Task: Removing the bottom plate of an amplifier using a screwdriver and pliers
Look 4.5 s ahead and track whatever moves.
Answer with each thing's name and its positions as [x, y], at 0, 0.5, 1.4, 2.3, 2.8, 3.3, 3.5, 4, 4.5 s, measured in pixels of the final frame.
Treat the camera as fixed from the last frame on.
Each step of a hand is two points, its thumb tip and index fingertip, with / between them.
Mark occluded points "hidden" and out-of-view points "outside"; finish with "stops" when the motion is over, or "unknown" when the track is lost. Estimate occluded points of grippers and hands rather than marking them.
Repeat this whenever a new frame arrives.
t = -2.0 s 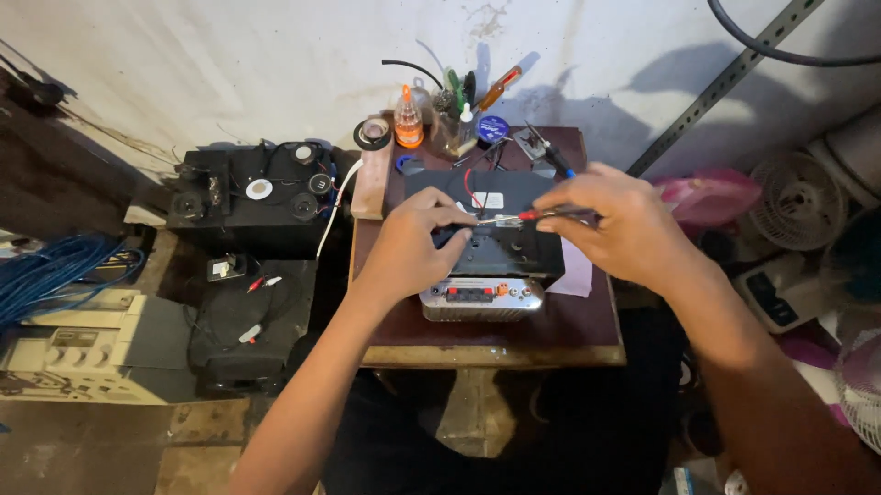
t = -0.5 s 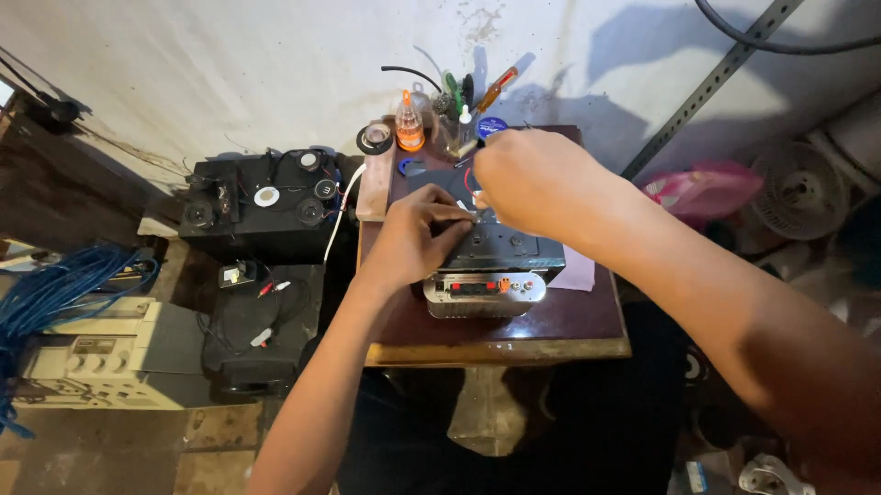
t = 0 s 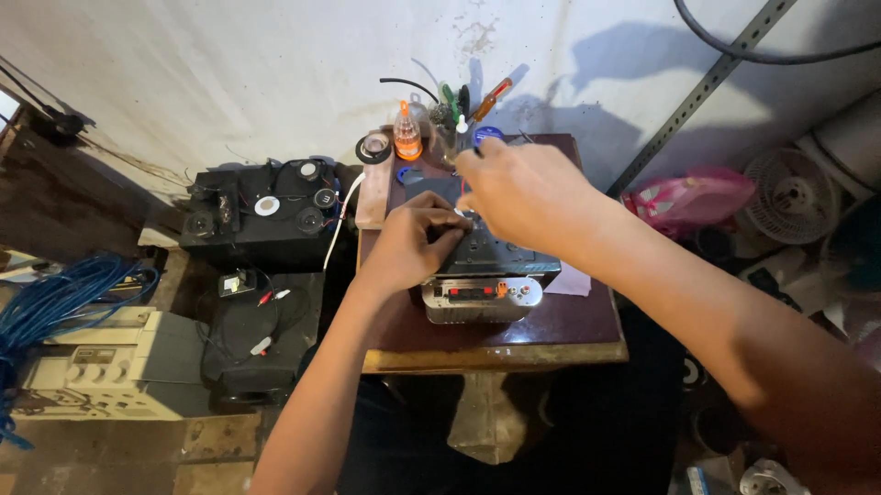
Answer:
screwdriver with dark handle and red collar: [467, 187] [459, 169] [469, 170] [617, 210] [589, 268] [590, 267] [622, 232] [518, 233] [511, 234]
left hand: [459, 235]/[467, 229] [463, 230]/[468, 223] [467, 233]/[472, 224] [473, 224]/[460, 241] [370, 256]/[369, 255] [352, 243]/[354, 242] [390, 229]/[395, 220] [463, 270]/[472, 255] [463, 266]/[471, 255]
right hand: [464, 201]/[482, 180] [463, 218]/[462, 194] [470, 206]/[470, 192] [637, 218]/[638, 212] [598, 274]/[600, 268] [602, 270]/[611, 259] [649, 231]/[661, 229] [516, 223]/[520, 217] [511, 223]/[512, 222]

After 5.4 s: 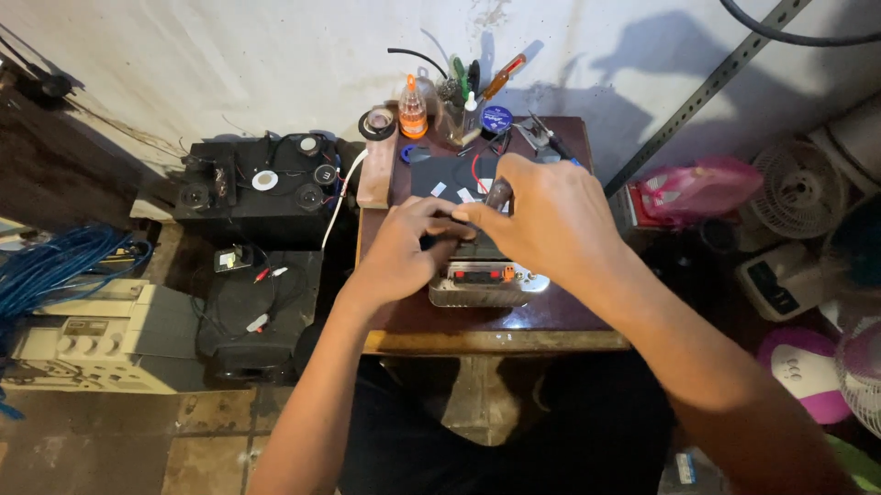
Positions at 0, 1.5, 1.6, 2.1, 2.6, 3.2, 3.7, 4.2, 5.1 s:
screwdriver with dark handle and red collar: [496, 198] [484, 202] [487, 206] [489, 199] [488, 206] [493, 202] [490, 204] [483, 210] [480, 222]
right hand: [467, 214]/[514, 206] [467, 220]/[485, 211] [470, 218]/[493, 216] [476, 215]/[501, 203] [475, 224]/[501, 217] [497, 211]/[489, 198] [492, 215]/[482, 200] [484, 216]/[509, 204] [494, 222]/[494, 200]

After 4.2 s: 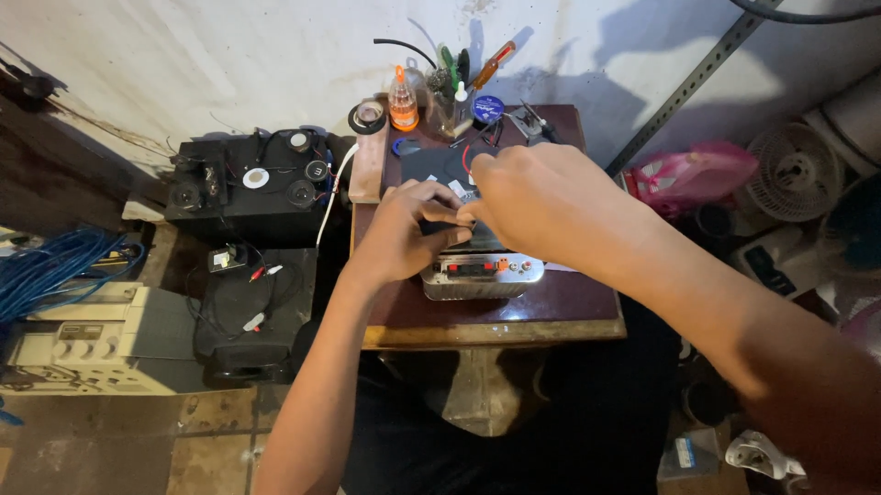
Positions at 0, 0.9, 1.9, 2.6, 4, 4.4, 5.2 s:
screwdriver with dark handle and red collar: [475, 202] [472, 215] [474, 214] [477, 188] [481, 187] [652, 128] [589, 224]
left hand: [464, 237]/[464, 229] [464, 232]/[468, 230] [465, 230]/[471, 228] [466, 234]/[471, 229] [475, 240]/[479, 230] [477, 234]/[468, 235] [377, 246]/[367, 243]
right hand: [475, 208]/[500, 195] [486, 213]/[485, 191] [474, 203]/[480, 187] [470, 213]/[466, 188] [486, 209]/[486, 209] [660, 139]/[665, 131] [591, 227]/[598, 221]

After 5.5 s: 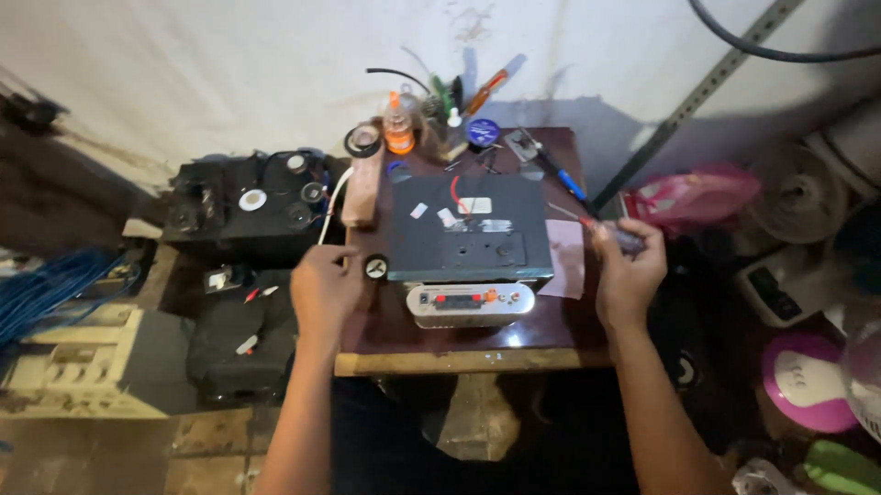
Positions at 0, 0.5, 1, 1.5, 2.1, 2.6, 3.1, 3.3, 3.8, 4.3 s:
screwdriver with dark handle and red collar: [599, 228] [573, 215] [566, 217] [536, 208] [527, 205] [532, 208] [530, 212] [528, 203] [527, 204] [520, 203]
left hand: [356, 258]/[353, 254] [489, 233]/[499, 227] [493, 236]/[505, 229] [494, 238]/[503, 233] stops
right hand: [601, 229]/[624, 222] [569, 213]/[581, 199] [563, 211]/[575, 198] [533, 218]/[534, 197] [528, 216]/[520, 197] [529, 222]/[523, 205] [525, 223]/[526, 215] [526, 217]/[536, 196] [526, 217]/[525, 195] [522, 209]/[529, 187]

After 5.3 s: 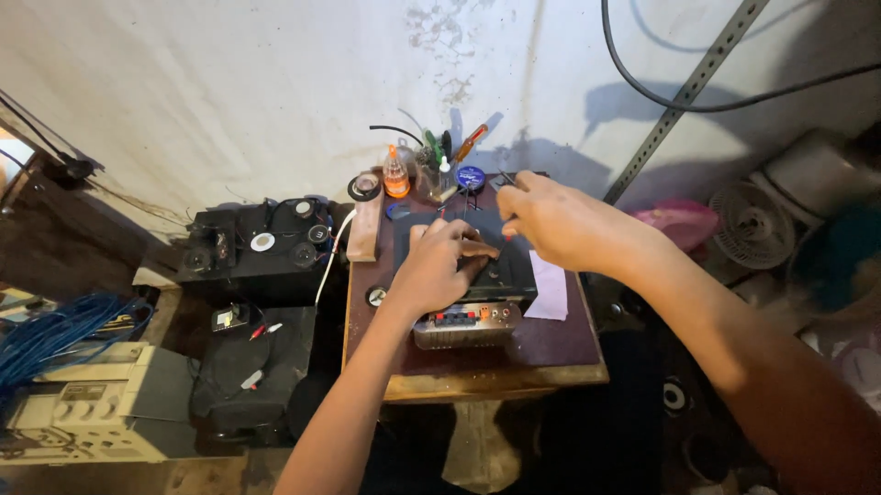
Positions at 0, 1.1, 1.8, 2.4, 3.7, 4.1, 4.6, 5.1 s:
screwdriver with dark handle and red collar: [507, 231] [506, 240] [514, 234] [578, 259] hidden hidden hidden hidden
left hand: [483, 261]/[490, 256] [493, 265]/[497, 257] [488, 262]/[491, 255] [494, 253]/[485, 253] [316, 292]/[320, 294] [359, 294]/[356, 290] [387, 264]/[385, 252] [462, 305]/[445, 255]
right hand: [514, 231]/[516, 225] [506, 237]/[503, 223] [515, 230]/[512, 224] [565, 260]/[575, 256] [538, 290]/[546, 281] [540, 292]/[553, 281] [540, 282]/[544, 276] [512, 267]/[520, 241]

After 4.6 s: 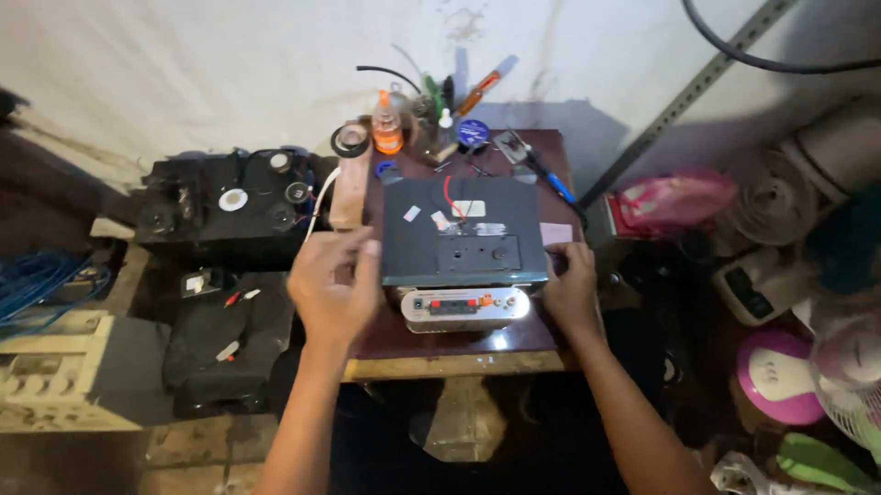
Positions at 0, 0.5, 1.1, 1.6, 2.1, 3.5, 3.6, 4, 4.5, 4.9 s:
screwdriver with dark handle and red collar: hidden hidden hidden hidden hidden [581, 275] [576, 281] [573, 282] [567, 283] [563, 284]
left hand: [375, 244]/[373, 230] [463, 295]/[445, 235] [465, 297]/[447, 244] [461, 292]/[430, 236] [464, 289]/[431, 237] [499, 252]/[497, 227] stops
right hand: [545, 258]/[550, 252] [524, 253]/[536, 222] [506, 278]/[521, 244] [515, 265]/[522, 245] [514, 271]/[516, 232] [582, 282]/[565, 265] [572, 290]/[561, 276] [575, 282]/[555, 279] [565, 284]/[550, 283] [553, 281]/[540, 283]

